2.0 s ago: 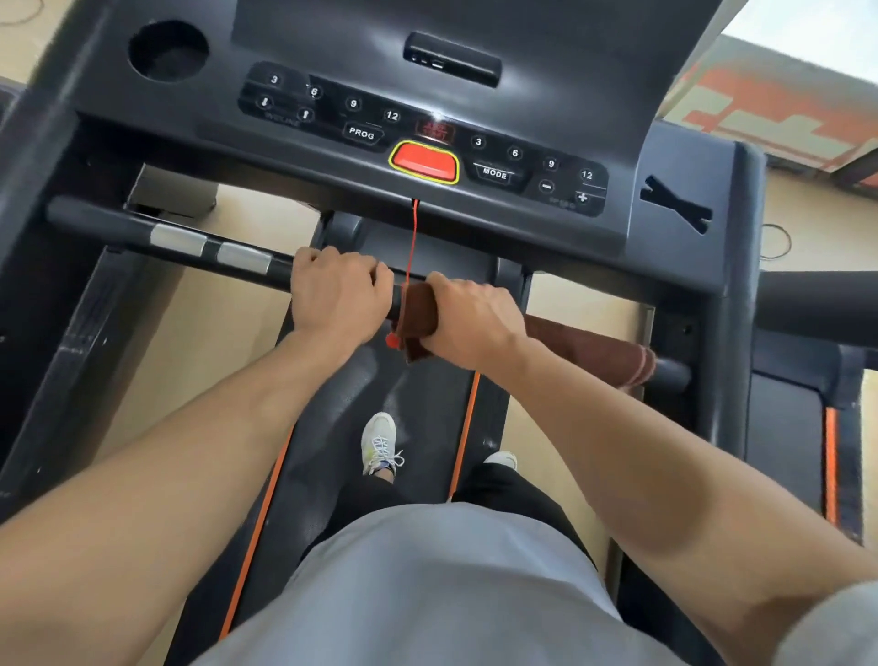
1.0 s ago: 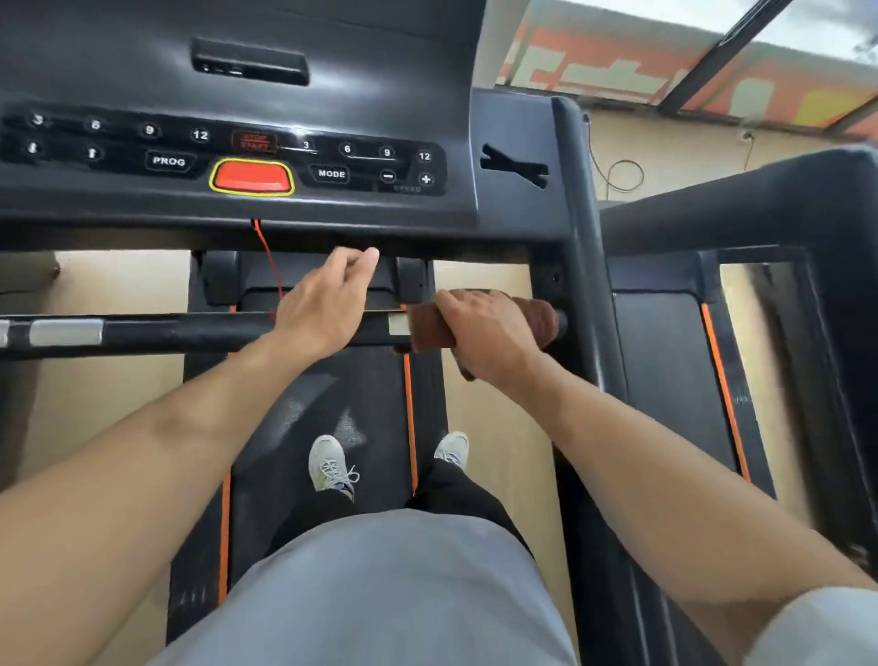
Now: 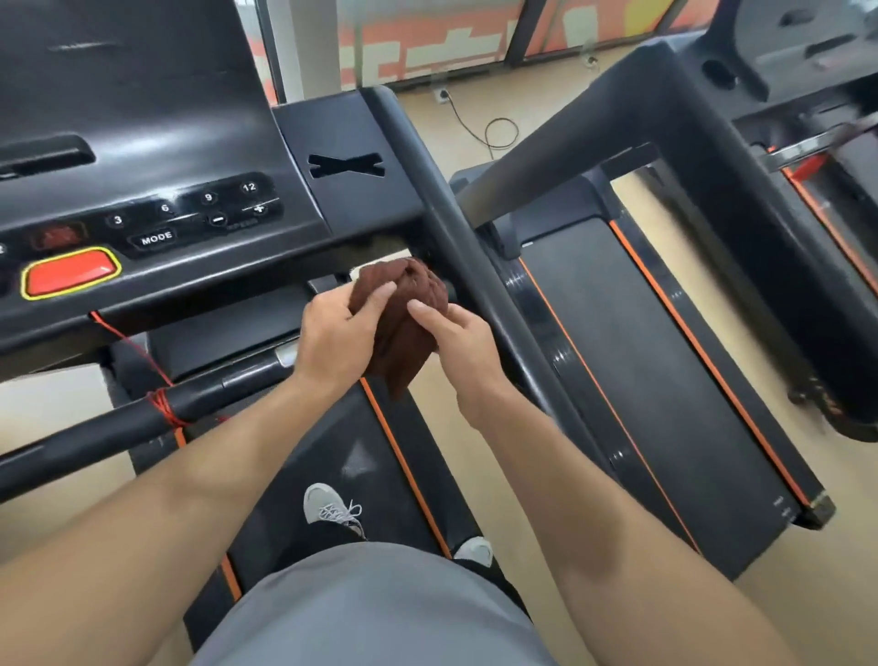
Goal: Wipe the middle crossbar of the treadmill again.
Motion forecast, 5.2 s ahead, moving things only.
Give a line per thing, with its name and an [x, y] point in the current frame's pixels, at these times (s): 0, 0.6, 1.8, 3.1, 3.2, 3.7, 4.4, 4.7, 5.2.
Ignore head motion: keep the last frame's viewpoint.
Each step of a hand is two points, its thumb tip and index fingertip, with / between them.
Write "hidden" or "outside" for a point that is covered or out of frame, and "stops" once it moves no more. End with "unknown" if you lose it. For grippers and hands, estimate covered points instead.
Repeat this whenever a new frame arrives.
brown cleaning cloth: [401, 319] [561, 432] [588, 479] [559, 433] [559, 442] [575, 480] [440, 262] [412, 224] [361, 169]
left hand: [387, 282]/[399, 292] [533, 483]/[505, 457] [514, 433]/[485, 406] [578, 460]/[527, 410] [589, 483]/[538, 436] [586, 442]/[531, 406] [356, 164]/[353, 127] [337, 69]/[337, 54] outside
right hand: [413, 308]/[408, 315] [602, 407]/[622, 390] [648, 453]/[647, 414] [566, 426]/[577, 375] [573, 446]/[579, 393] [552, 484]/[584, 406] [427, 236]/[416, 200] [398, 181]/[389, 150] [296, 115]/[294, 92]

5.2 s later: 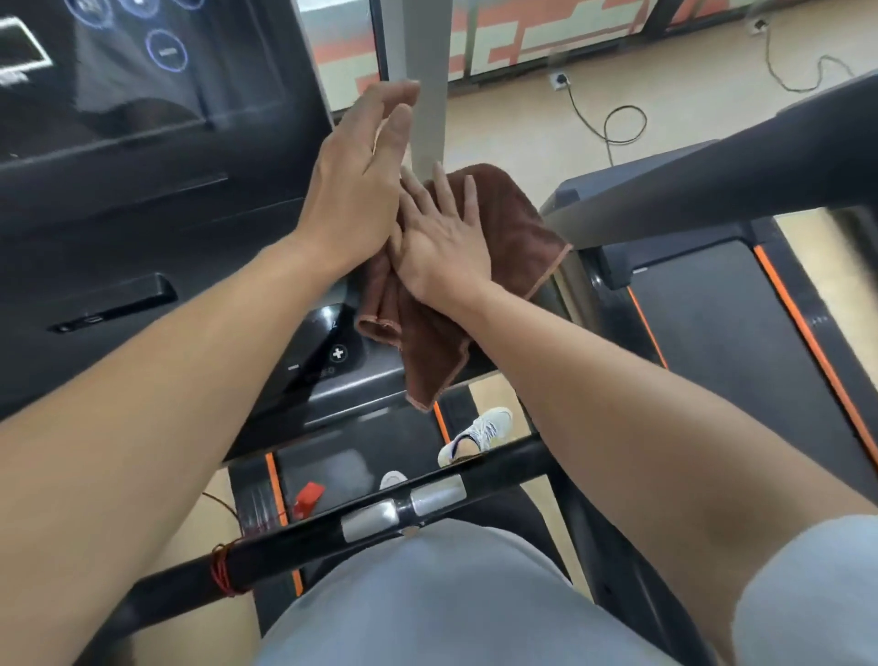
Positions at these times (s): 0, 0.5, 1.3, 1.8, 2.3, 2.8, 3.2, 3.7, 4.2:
brown cleaning cloth: [460, 275] [535, 361] [485, 270] [582, 423] [612, 558] outside [663, 657] [626, 562] outside
left hand: [402, 105]/[415, 89] [491, 178]/[476, 172] [480, 172]/[478, 150] [580, 380]/[597, 329] [635, 509]/[640, 451] outside/[619, 665] [642, 593]/[580, 537] [598, 521]/[545, 475] outside/[615, 626]
right hand: [390, 221]/[391, 183] [515, 390]/[558, 326] [464, 200]/[509, 153] [552, 444]/[552, 412] [622, 641]/[606, 526] outside [659, 596]/[666, 520] [637, 493]/[629, 438] outside/[686, 632]

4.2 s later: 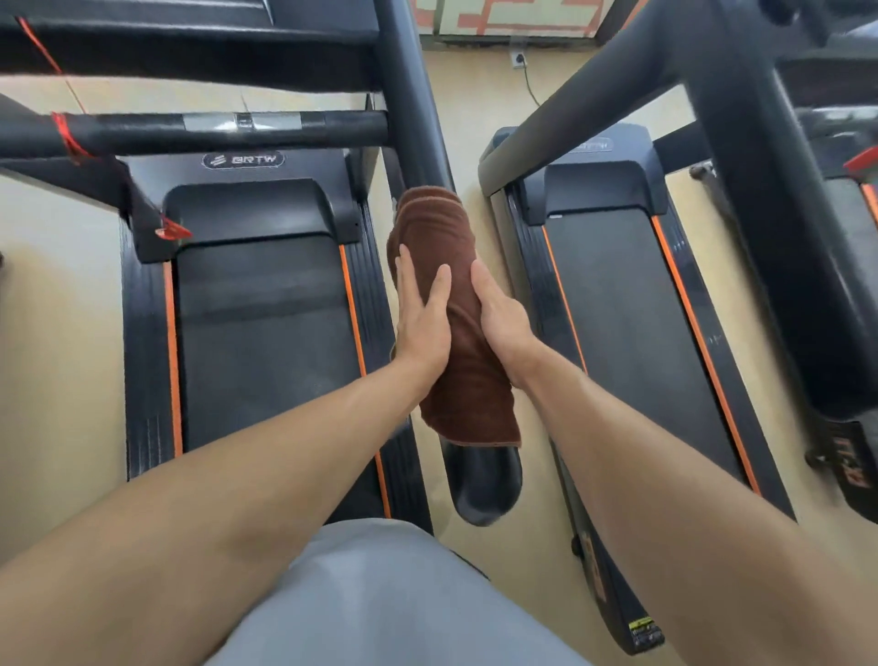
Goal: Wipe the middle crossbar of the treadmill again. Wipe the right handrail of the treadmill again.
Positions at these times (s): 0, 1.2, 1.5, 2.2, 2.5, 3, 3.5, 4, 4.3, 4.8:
brown cleaning cloth: [457, 319] [441, 266] [428, 199] [458, 337] [489, 470] [606, 557] [713, 506] [742, 432] outside [849, 320]
left hand: [446, 263]/[403, 242] [420, 193]/[396, 193] [403, 119]/[393, 156] [449, 279]/[413, 265] [489, 447]/[441, 409] [585, 522]/[571, 518] [733, 422]/[713, 453] [783, 319]/[761, 351] [872, 246]/[854, 285] [826, 271]/[791, 255]
right hand: [471, 263]/[463, 272] [452, 191]/[452, 176] [434, 111]/[434, 98] [467, 289]/[462, 270] [511, 445]/[490, 425] [610, 542]/[606, 517] [743, 519]/[748, 490] [785, 494]/[786, 501] outside [866, 266]/[842, 248]

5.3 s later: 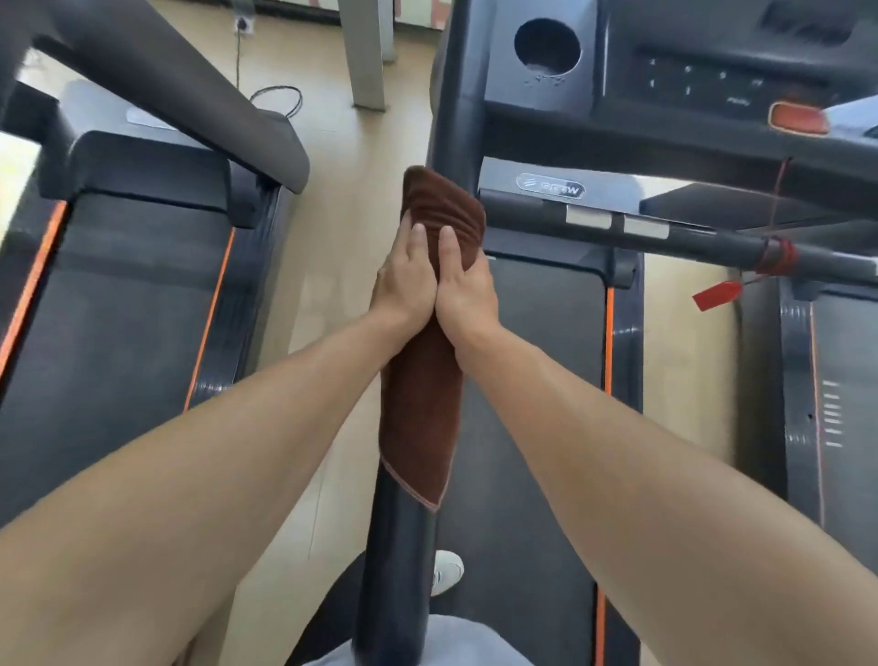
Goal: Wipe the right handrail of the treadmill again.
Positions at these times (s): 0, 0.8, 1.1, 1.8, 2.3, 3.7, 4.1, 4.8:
brown cleaning cloth: [429, 336] [418, 413] [391, 617] [394, 554] [421, 351] [491, 51] [496, 89] [515, 91]
left hand: [412, 225]/[414, 209] [398, 332]/[394, 301] [366, 555]/[375, 498] [370, 452]/[397, 427] [401, 280]/[433, 306] outside [506, 78]/[465, 36] [506, 92]/[443, 49]
right hand: [441, 228]/[449, 245] [411, 345]/[458, 312] [391, 560]/[446, 491] [390, 472]/[454, 421] [411, 271]/[395, 242] outside [517, 70]/[508, 22] [552, 64]/[552, 91]

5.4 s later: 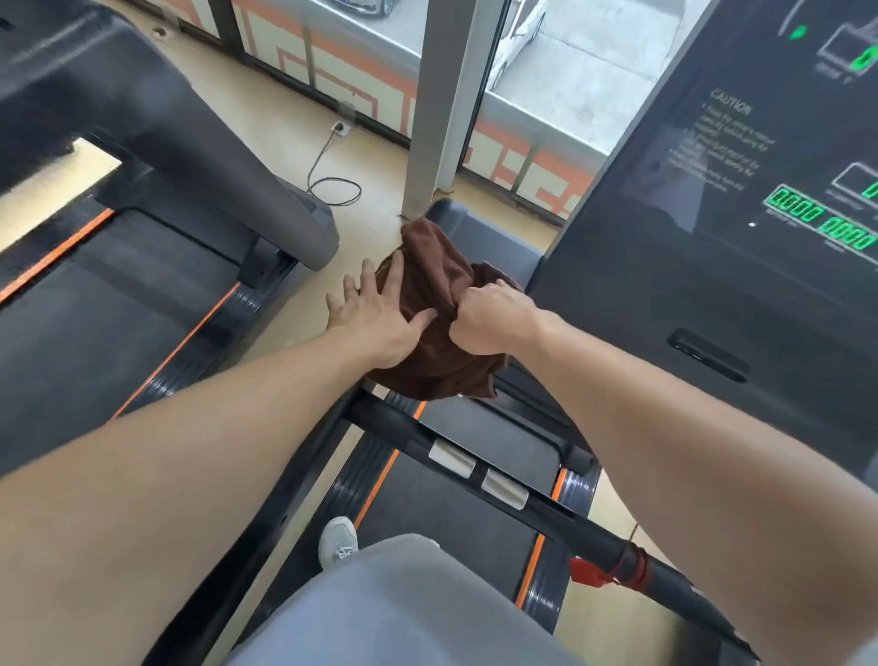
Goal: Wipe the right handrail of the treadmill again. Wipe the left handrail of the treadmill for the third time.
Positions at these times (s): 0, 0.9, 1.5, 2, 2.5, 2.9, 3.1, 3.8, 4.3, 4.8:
brown cleaning cloth: [436, 316] [436, 326] [425, 359] [405, 516] [466, 588] [450, 468] [439, 488] [432, 468] [498, 505] [382, 433]
left hand: [432, 305]/[392, 249] [417, 316]/[421, 271] [434, 307]/[448, 309] [400, 457]/[406, 465] [343, 485]/[352, 497] [397, 351]/[373, 309] [369, 345]/[357, 305] [371, 352]/[349, 307] [373, 350]/[346, 310] [346, 333]/[343, 320]
right hand: [464, 318]/[467, 327] [472, 324]/[460, 320] [456, 366]/[453, 349] [418, 535]/[432, 547] [534, 544]/[560, 571] [461, 507]/[477, 420] [408, 463]/[424, 423] [441, 498]/[441, 444] [508, 518]/[514, 477] [364, 428]/[385, 395]

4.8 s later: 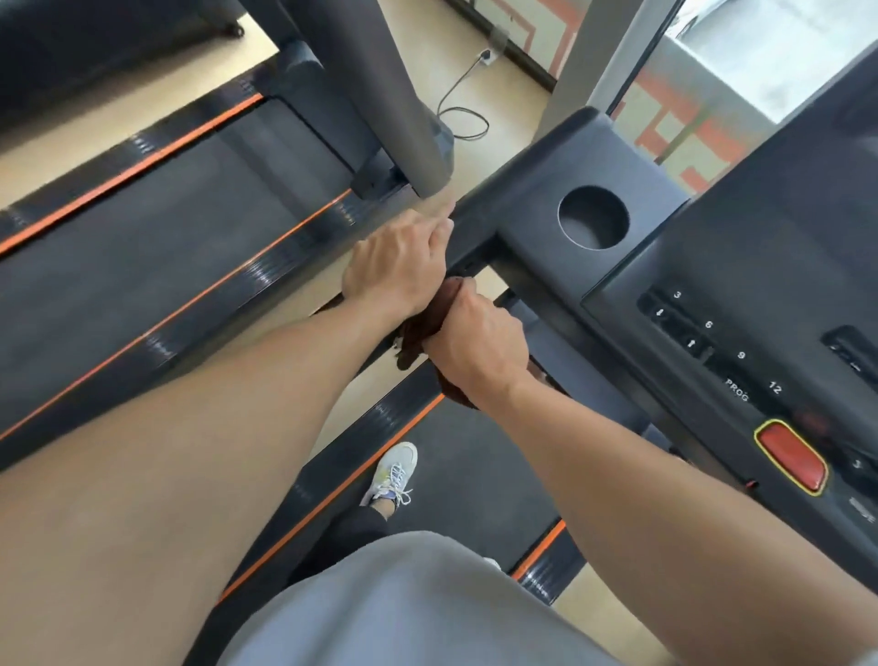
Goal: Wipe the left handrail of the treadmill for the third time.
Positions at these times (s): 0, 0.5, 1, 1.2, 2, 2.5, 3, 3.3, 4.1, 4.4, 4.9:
brown cleaning cloth: [446, 336] [521, 395] [585, 468] [541, 423] [499, 381] [680, 637] outside outside outside outside outside
left hand: [441, 218]/[441, 211] [521, 370]/[509, 375] [606, 462]/[588, 448] [554, 392]/[527, 391] [522, 343]/[486, 324] [672, 533]/[663, 516] [777, 603]/[781, 563] [706, 560]/[700, 540] [729, 569]/[694, 549] [729, 560]/[707, 543] [727, 559]/[711, 547]
right hand: [431, 324]/[460, 301] [537, 421]/[547, 398] [603, 502]/[618, 474] [547, 442]/[564, 413] [555, 386]/[557, 392] [738, 648]/[746, 646] outside [726, 660]/[763, 638] outside outside/[775, 657] outside

